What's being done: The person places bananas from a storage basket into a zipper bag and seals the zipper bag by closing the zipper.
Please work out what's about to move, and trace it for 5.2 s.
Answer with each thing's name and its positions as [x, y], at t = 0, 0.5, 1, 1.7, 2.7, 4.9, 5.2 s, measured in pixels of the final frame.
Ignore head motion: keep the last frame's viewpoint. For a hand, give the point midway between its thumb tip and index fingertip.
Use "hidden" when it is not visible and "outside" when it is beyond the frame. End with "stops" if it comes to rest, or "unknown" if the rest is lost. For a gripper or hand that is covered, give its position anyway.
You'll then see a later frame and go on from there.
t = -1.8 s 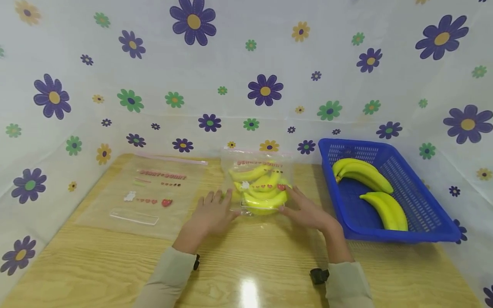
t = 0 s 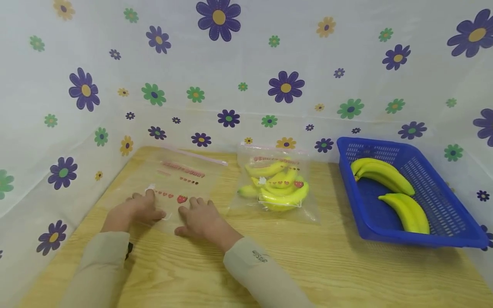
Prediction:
right hand: [176, 218] [177, 210] [180, 212] [189, 203] [194, 205] [187, 216] [204, 212]

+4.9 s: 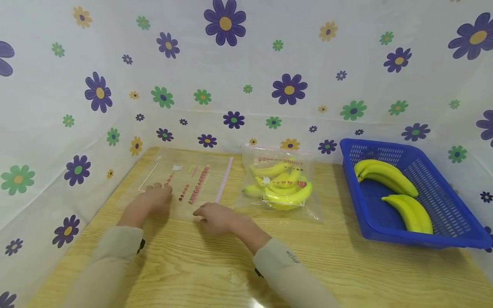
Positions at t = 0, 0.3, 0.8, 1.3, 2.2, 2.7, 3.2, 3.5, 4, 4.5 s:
clear zipper bag with pink zip: [179, 184] [179, 184] [179, 184] [179, 184] [195, 185] [213, 183] [224, 179] [227, 178] [233, 176] [244, 176]
right hand: [193, 214] [209, 209] [224, 200] [223, 194] [219, 190] [238, 191] [254, 184] [260, 183] [263, 186] [273, 185]

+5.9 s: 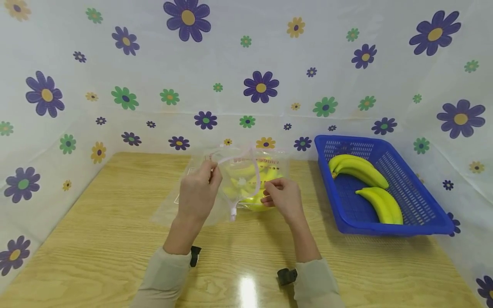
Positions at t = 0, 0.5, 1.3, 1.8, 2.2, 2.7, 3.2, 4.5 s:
yellow banana: [387, 202] [387, 202] [387, 202] [383, 200] [380, 198] [377, 197] [376, 195] [371, 171]
yellow banana: [379, 205] [379, 205] [379, 205] [375, 203] [373, 202] [370, 200] [370, 198] [363, 174]
right hand: [256, 182] [280, 170] unknown

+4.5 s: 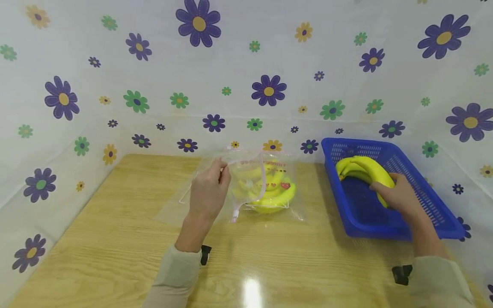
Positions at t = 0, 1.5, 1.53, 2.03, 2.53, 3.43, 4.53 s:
yellow banana: [379, 174] [371, 196] [371, 196] [375, 188] [376, 168] [324, 160] [274, 189]
yellow banana: [371, 176] [361, 203] stops
right hand: [364, 176] [355, 201] [355, 200] [370, 193] [369, 178] [316, 167] [266, 194]

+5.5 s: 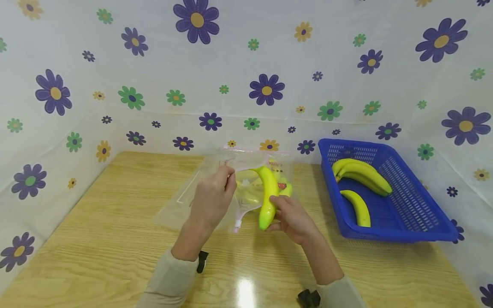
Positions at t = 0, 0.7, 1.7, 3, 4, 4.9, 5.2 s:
yellow banana: [270, 190] [263, 193] [250, 195] [214, 193] stops
left hand: [228, 174] [234, 178] [236, 180] [228, 173] stops
right hand: [258, 196] [258, 192] [258, 193] [261, 192] [349, 177] [348, 216] [350, 211]

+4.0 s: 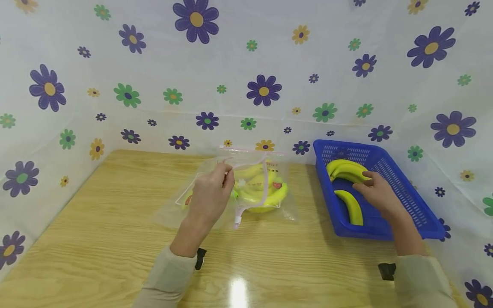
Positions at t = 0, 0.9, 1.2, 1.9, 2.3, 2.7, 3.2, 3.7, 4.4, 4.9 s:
yellow banana: [353, 205] [352, 204] [354, 200] [353, 167] [330, 160] [288, 174] [267, 183] [257, 181] [252, 187] [252, 186]
right hand: [343, 177] [342, 215] [344, 210] [342, 178] [321, 172] [285, 182] [265, 192] [255, 187] [253, 189] [257, 189]

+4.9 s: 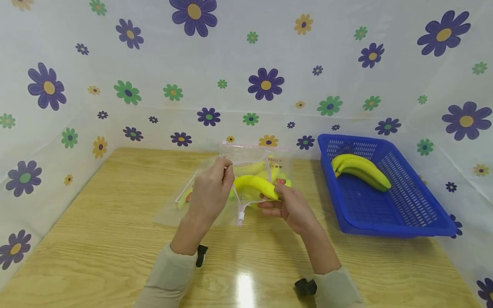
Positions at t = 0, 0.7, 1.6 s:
yellow banana: [253, 183] [240, 182] [207, 183]

